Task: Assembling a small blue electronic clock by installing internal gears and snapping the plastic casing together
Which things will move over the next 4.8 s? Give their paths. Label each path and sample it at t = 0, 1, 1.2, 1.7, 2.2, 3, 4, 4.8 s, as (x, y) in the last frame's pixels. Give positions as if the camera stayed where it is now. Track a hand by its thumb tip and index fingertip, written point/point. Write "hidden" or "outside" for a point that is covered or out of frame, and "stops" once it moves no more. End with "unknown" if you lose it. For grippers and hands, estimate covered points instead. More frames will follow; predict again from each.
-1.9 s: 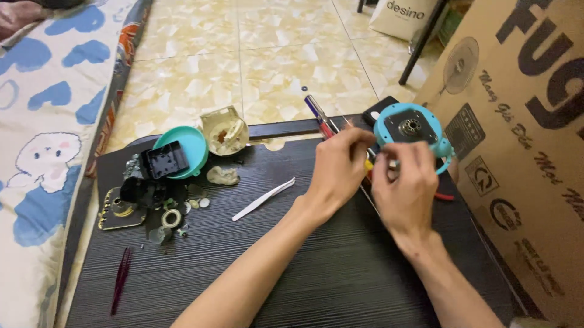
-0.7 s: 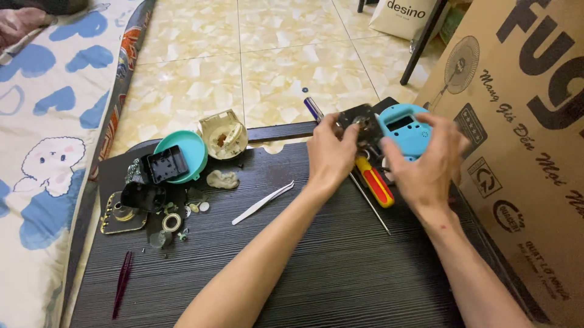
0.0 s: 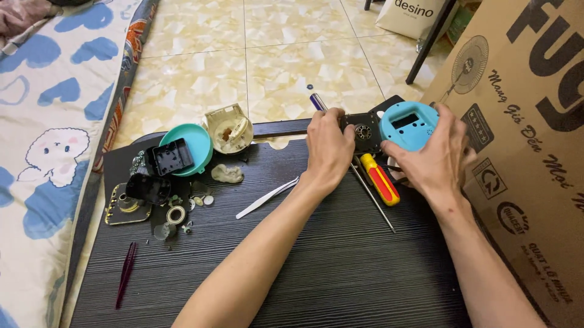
blue alarm clock casing: (410, 127) (370, 116) (331, 128) (276, 131) (276, 130) (280, 147) (273, 146) (297, 145)
silver tweezers: (267, 198) (267, 198) (267, 198) (231, 213) (239, 220) (351, 135) (343, 146) (343, 146)
left hand: (349, 128)/(342, 116) (320, 110)/(326, 112) (313, 133)/(310, 119) (258, 126)/(254, 116) (257, 125)/(256, 117) (263, 137)/(261, 123) (255, 136)/(251, 121) (286, 136)/(276, 127)
right hand: (383, 147)/(436, 102) (343, 141)/(399, 92) (304, 153)/(353, 102) (271, 213)/(258, 211) (269, 211)/(262, 212) (368, 138)/(363, 132) (322, 167)/(315, 161) (208, 223)/(212, 213)

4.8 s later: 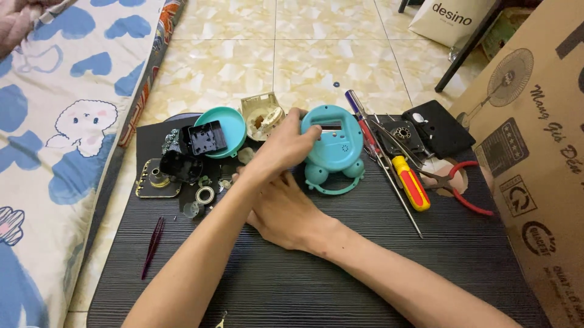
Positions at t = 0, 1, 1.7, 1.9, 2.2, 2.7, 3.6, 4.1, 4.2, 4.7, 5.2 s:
blue alarm clock casing: (332, 138) (336, 139) (334, 141) (333, 139) (325, 137) (312, 155) (316, 148) (320, 133) stops
small dark sandpaper piece: hidden hidden hidden hidden (279, 199) (343, 150) (342, 149) (338, 149) (335, 153) (335, 151) hidden
left hand: (322, 129)/(310, 120) (318, 129)/(309, 122) (318, 131)/(308, 123) (316, 131)/(310, 120) (307, 132)/(303, 118) (312, 133)/(310, 121) (313, 122)/(313, 117) (317, 140)/(299, 131) (316, 138)/(293, 129) (303, 133)/(282, 109) (306, 135)/(288, 109)
right hand: (242, 206)/(245, 197) (236, 236)/(228, 188) (262, 219)/(254, 200) (278, 221)/(275, 211) (295, 212)/(281, 199) (349, 157)/(344, 151) (346, 153)/(340, 145) (342, 150)/(346, 140) (340, 155)/(337, 149) (337, 159)/(334, 149) (337, 163)/(330, 157)

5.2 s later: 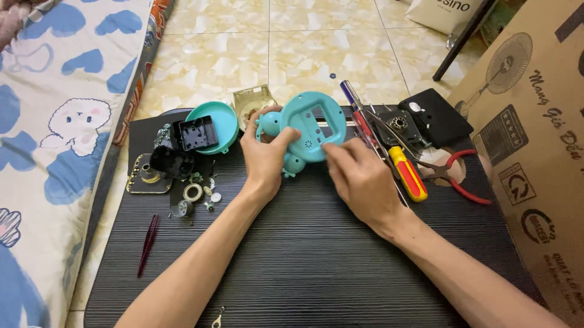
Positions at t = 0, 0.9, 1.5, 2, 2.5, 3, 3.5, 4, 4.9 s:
blue alarm clock casing: (312, 127) (313, 125) (314, 124) (313, 123) (313, 136) (338, 209) stops
small dark sandpaper piece: hidden hidden hidden hidden (358, 111) (330, 102) (324, 102) (325, 101) (312, 103)
left hand: (299, 129)/(281, 103) (297, 127)/(280, 108) (300, 127)/(282, 108) (299, 127)/(281, 107) (293, 134)/(281, 121) (320, 192)/(336, 153) (321, 193)/(337, 154) (324, 189)/(340, 155) (320, 191)/(335, 159)
right hand: (331, 157)/(324, 150) (338, 155)/(328, 146) (337, 155)/(328, 148) (340, 148)/(331, 139) (369, 112)/(358, 102) (336, 104)/(332, 94) (329, 105)/(325, 95) (331, 104)/(325, 95) (321, 107)/(314, 99)

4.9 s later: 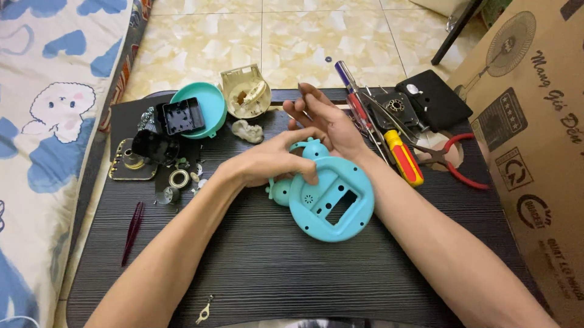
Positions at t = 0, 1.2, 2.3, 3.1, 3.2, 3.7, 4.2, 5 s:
blue alarm clock casing: (331, 199) (335, 196) (332, 197) (309, 173) (305, 163) (313, 118) (301, 114) (301, 110)
small dark sandpaper piece: (301, 89) (297, 86) (294, 86) (309, 99) (312, 102) (349, 113) (313, 140) hidden
left hand: (309, 181)/(325, 148) (314, 178)/(329, 150) (311, 173)/(326, 134) (286, 164)/(295, 129) (282, 155)/(285, 116) (297, 116)/(272, 95) (282, 115)/(258, 88) (281, 112)/(260, 95)
right hand: (310, 94)/(303, 85) (303, 89)/(297, 81) (303, 90)/(296, 81) (315, 99)/(315, 94) (319, 105)/(319, 97) (362, 117)/(356, 110) (320, 144)/(312, 140) (319, 146)/(316, 139)

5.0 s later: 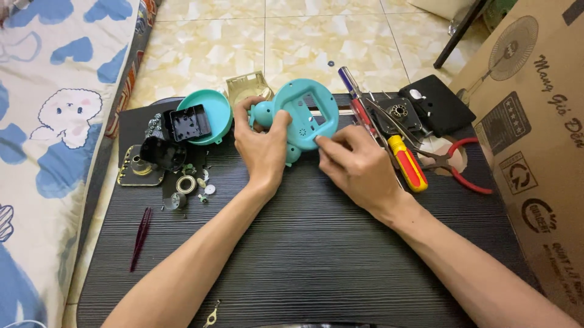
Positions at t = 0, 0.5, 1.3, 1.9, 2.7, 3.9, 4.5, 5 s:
right hand: (322, 150)/(319, 142) (318, 152)/(314, 144) (325, 144)/(319, 136) (333, 139)/(327, 132) (326, 145)/(320, 135) (333, 141)/(324, 133) (323, 147)/(315, 144) (325, 145)/(319, 140)

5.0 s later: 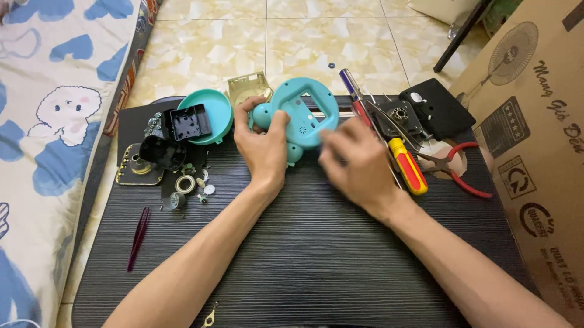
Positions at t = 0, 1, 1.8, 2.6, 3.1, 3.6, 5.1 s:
right hand: (327, 146)/(321, 141) (343, 137)/(336, 130) (334, 149)/(324, 145) (342, 140)/(332, 137) (335, 153)/(321, 149) (321, 152)/(310, 147) (322, 149)/(313, 142)

